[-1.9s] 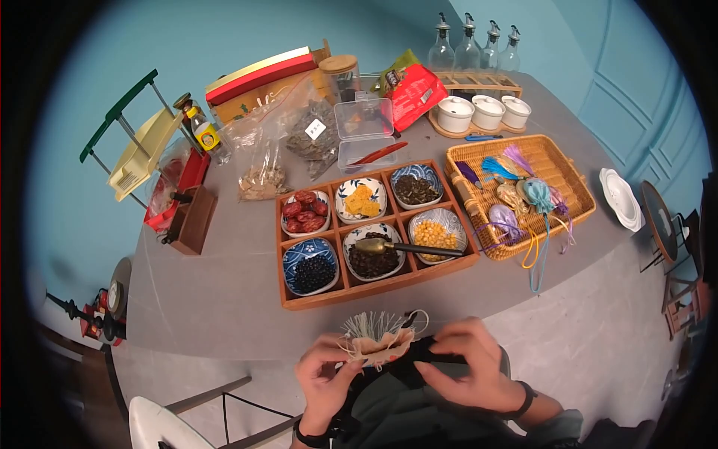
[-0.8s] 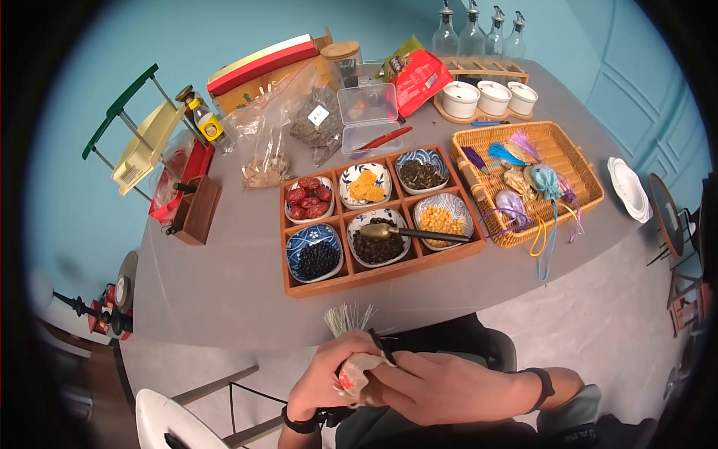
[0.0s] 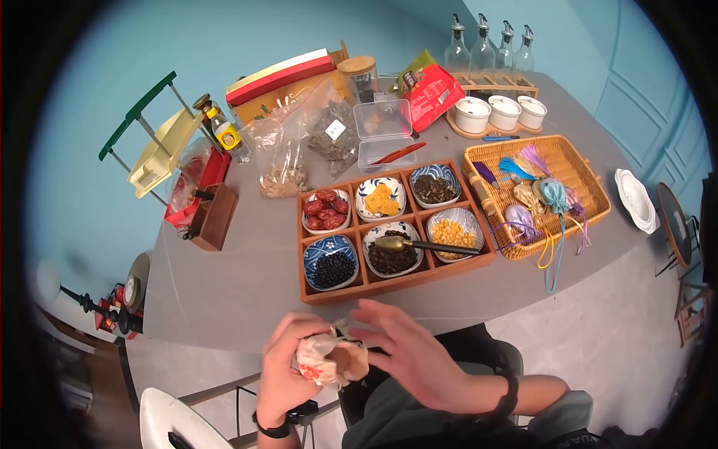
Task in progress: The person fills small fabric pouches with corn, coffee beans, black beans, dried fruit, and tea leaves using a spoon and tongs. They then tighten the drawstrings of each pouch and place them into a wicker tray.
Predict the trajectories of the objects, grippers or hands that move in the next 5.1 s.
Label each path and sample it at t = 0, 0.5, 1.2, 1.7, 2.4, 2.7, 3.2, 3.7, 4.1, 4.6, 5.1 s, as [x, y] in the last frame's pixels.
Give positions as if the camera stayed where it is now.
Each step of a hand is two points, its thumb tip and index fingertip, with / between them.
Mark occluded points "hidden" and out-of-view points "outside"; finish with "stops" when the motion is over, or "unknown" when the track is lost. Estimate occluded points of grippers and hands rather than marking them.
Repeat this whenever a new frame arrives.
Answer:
cream patterned pouch with pale tassel: [328, 358] [307, 204] [317, 193] [320, 195] [280, 210] [254, 226] [273, 257] [201, 262] [215, 281] stops
left hand: [333, 354]/[328, 324] [274, 210]/[286, 189] [289, 204]/[296, 182] [299, 193]/[310, 183] [290, 212]/[268, 185] [280, 219]/[244, 200] [293, 275]/[254, 222] [193, 264]/[195, 260] [216, 288]/[206, 272] [327, 340]/[330, 325] [423, 355]/[429, 347]
right hand: [379, 315]/[355, 303] [321, 172]/[305, 179] [331, 156]/[318, 171] [341, 156]/[332, 171] [321, 183]/[318, 190] [295, 213]/[296, 207] [281, 261]/[278, 217] [273, 291]/[271, 242] [303, 348]/[286, 320] [431, 325]/[424, 318] [526, 234]/[534, 223]

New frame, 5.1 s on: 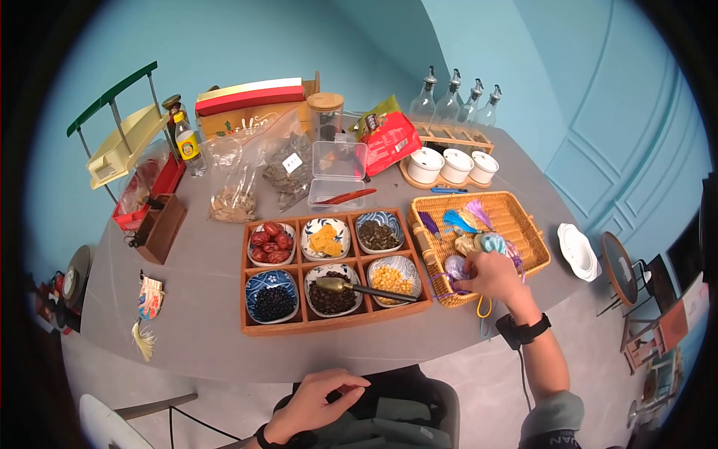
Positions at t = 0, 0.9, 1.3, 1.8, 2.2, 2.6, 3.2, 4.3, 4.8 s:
lavender pouch with dark purple tassel: [457, 267] [461, 407] [353, 390] [347, 373] [351, 371] [356, 372] [350, 386] [361, 381] [350, 391]
left hand: [361, 392]/[366, 385] [350, 411]/[353, 402] [342, 397]/[341, 382] [337, 378]/[339, 368] [337, 379]/[339, 368] [339, 380]/[340, 370] [343, 401]/[342, 383] [330, 393]/[326, 381] [337, 396]/[334, 388]
right hand: [463, 283]/[472, 273] [475, 421]/[485, 395] [358, 398]/[349, 373] [355, 378]/[349, 354] [372, 373]/[358, 355] [394, 367]/[382, 356] [370, 393]/[372, 383] [376, 386]/[384, 379] [368, 394]/[371, 387]

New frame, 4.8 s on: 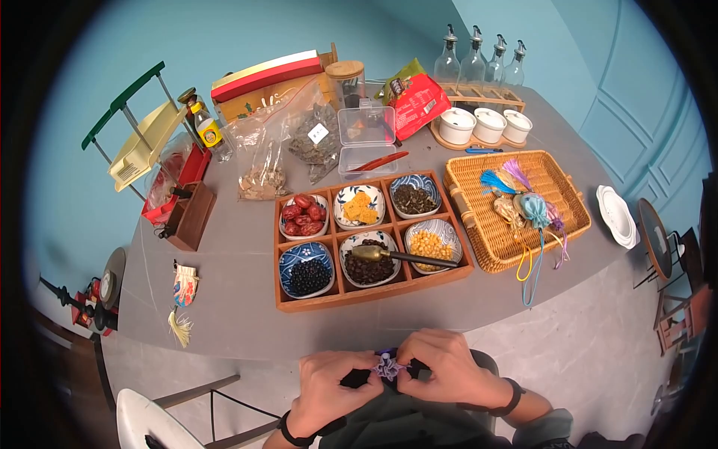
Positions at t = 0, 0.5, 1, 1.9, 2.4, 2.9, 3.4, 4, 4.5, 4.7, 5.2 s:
lavender pouch with dark purple tassel: [388, 366] [382, 356] [377, 373] [363, 379] [363, 374] [363, 368] [363, 366] [367, 365] [366, 359] [365, 355] [374, 350]
gold spoon with black handle: [403, 257] [403, 257] [403, 257] [403, 257] [401, 255] [422, 240] [452, 196] [489, 196] [412, 167] [386, 158] [383, 167]
left hand: [374, 372]/[371, 363] [362, 364]/[359, 356] [374, 393]/[370, 348] [377, 389]/[378, 362] [386, 381]/[374, 355] [387, 380]/[376, 352] [388, 379]/[377, 351] [394, 380]/[381, 349] [395, 381]/[381, 344] [396, 380]/[382, 341] [399, 368]/[388, 329]
right hand: [406, 369]/[409, 361] [408, 365]/[411, 353] [403, 394]/[376, 379] [399, 404]/[371, 392] [435, 266]/[441, 255] [450, 256]/[454, 250] [481, 216]/[483, 216] [508, 221]/[511, 220] [442, 174]/[444, 170] [405, 154]/[407, 152] [414, 227]/[409, 216]

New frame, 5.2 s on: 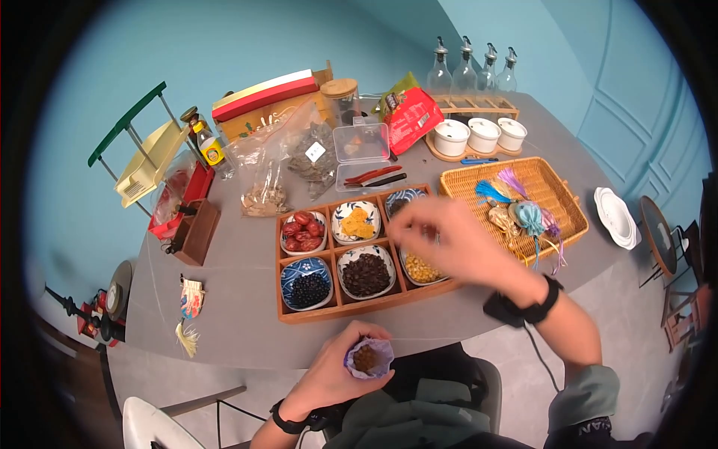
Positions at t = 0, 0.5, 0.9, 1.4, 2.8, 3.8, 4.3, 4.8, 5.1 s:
lavender pouch with dark purple tassel: [369, 358] [412, 271] [422, 256] [430, 254] [388, 330] [357, 380] [289, 348] [242, 298] [245, 291]
left hand: [393, 375]/[382, 339] [415, 297]/[410, 248] [415, 278]/[413, 239] [414, 271]/[417, 238] [397, 346]/[404, 294] [354, 395]/[339, 377] [271, 361]/[265, 356] [248, 329]/[231, 304] [270, 335]/[253, 308]
right hand: [401, 242]/[398, 232] [421, 261]/[422, 264] [432, 253]/[432, 255] [440, 244]/[440, 254] [463, 311]/[450, 291] [382, 394]/[386, 377] [367, 368]/[365, 338] [375, 380]/[370, 361] [386, 382]/[379, 372]

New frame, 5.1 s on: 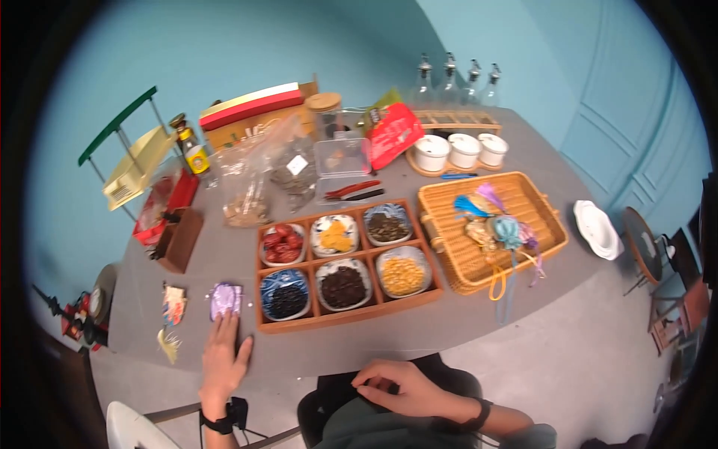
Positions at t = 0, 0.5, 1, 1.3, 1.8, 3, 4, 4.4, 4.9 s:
lavender pouch with dark purple tassel: [226, 300] [238, 309] stops
light blue pouch with blue tassel: [506, 230] [506, 230] [512, 226] [549, 243] [371, 377] [368, 371] [362, 374] [364, 373] [351, 368]
left hand: [250, 344]/[234, 317] [271, 369]/[260, 344] [337, 408]/[337, 394] [345, 414]/[345, 402] [357, 394]/[355, 373] [360, 379]/[356, 369] [348, 379]/[348, 370] [348, 379]/[347, 371] [348, 402]/[344, 343]
right hand: [363, 391]/[356, 382] [482, 280]/[481, 274] [517, 237]/[521, 224] [559, 261]/[564, 245] [362, 388]/[363, 362] [377, 373]/[384, 348] [383, 391]/[374, 379] [381, 392]/[369, 377] [375, 402]/[360, 391]

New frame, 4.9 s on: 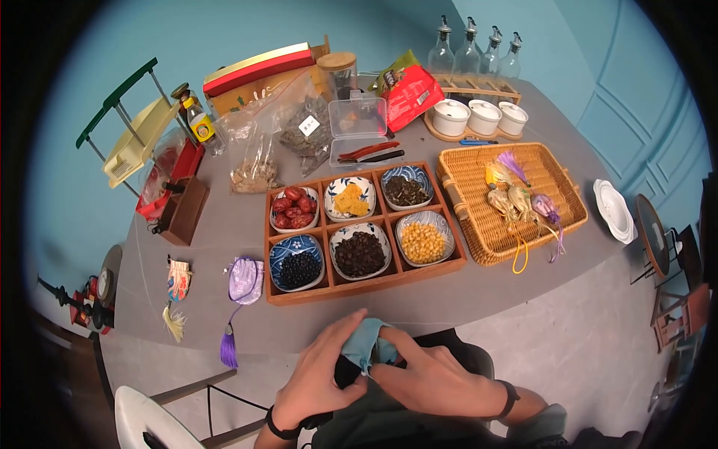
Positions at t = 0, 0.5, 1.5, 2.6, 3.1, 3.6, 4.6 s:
light blue pouch with blue tassel: [368, 345] [344, 323] [345, 192] [352, 193] [347, 194] [343, 185] [348, 176]
left hand: [365, 381]/[362, 317] [372, 323]/[331, 251] [328, 217]/[332, 179] [321, 195]/[333, 180] [315, 205]/[327, 180] [313, 212]/[323, 175] [318, 171]/[333, 153]
right hand: [394, 382]/[378, 370] [352, 311]/[341, 297] [352, 176]/[356, 169] [354, 184]/[349, 180] [351, 181]/[349, 177] [360, 168]/[358, 168] [358, 164]/[352, 177]

